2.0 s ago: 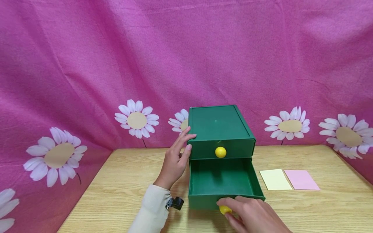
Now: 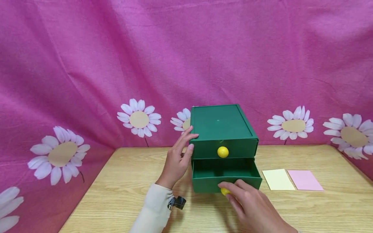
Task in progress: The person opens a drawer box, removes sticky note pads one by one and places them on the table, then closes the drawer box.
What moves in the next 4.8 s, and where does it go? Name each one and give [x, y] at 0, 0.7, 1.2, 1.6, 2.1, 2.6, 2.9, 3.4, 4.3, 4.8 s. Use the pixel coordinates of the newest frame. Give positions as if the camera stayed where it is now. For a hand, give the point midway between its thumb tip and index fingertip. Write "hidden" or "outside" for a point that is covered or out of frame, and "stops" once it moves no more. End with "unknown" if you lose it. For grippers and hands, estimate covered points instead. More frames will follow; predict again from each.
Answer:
green drawer with yellow knob: [226, 181] [224, 174] [224, 171] [223, 168] [223, 166] stops
right hand: [222, 190] [222, 183] [222, 178] [221, 175] [220, 171] [220, 170] [220, 170] [220, 170] [221, 169] [227, 174]

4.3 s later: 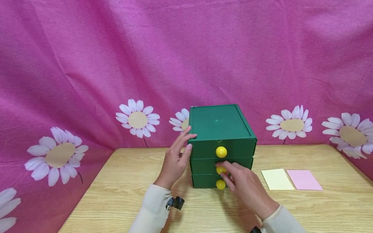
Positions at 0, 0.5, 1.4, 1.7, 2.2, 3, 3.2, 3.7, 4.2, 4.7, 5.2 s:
green drawer with yellow knob: [220, 181] [220, 181] [220, 181] [220, 181] [220, 181] [220, 182] [220, 183] [220, 184] [220, 186] [220, 188] [220, 191]
right hand: [219, 170] [225, 174] [221, 180] [219, 182] [219, 184] [218, 185] [218, 186] [219, 190] [220, 193] [220, 197] [220, 200]

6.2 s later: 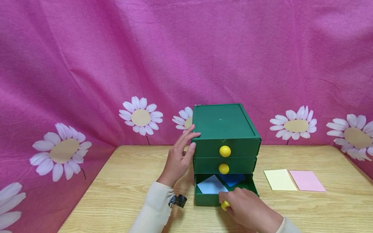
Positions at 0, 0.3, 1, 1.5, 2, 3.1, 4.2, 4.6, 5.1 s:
green drawer with yellow knob: [224, 195] [225, 197] [225, 202] [226, 204] [226, 206] stops
light blue sticky note pad: [212, 186] [212, 186] [212, 186] [212, 186] [212, 186] [212, 186] [212, 186] [207, 198] [208, 196]
right hand: [224, 204] [224, 207] [224, 215] [224, 217] [225, 218] [221, 198] [212, 196] stops

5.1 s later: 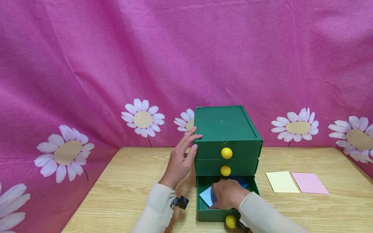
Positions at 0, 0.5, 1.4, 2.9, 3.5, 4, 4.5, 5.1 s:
light blue sticky note pad: [210, 197] [211, 192] [216, 193] [251, 196] [262, 199] [267, 200] [277, 193] [292, 192]
right hand: [215, 198] [216, 196] [221, 194] [252, 203] [262, 204] [268, 207] [278, 200] [290, 195]

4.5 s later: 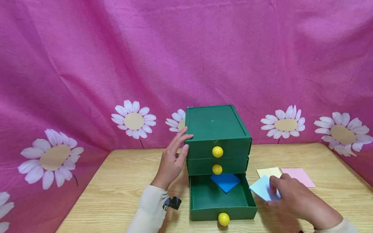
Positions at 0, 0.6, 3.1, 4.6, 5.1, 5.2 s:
light blue sticky note pad: [265, 189] [279, 187] [296, 200] hidden hidden [299, 198]
right hand: [268, 195] [279, 190] [290, 199] unknown

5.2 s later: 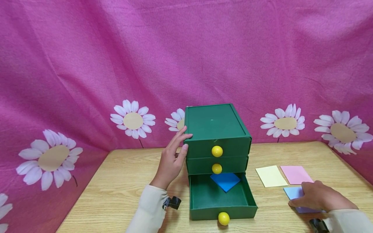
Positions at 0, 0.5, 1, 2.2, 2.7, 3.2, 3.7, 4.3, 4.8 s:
right hand: [293, 196] [287, 187] [272, 179] [250, 179] [239, 184] [229, 184] [223, 181] [223, 182] [226, 184]

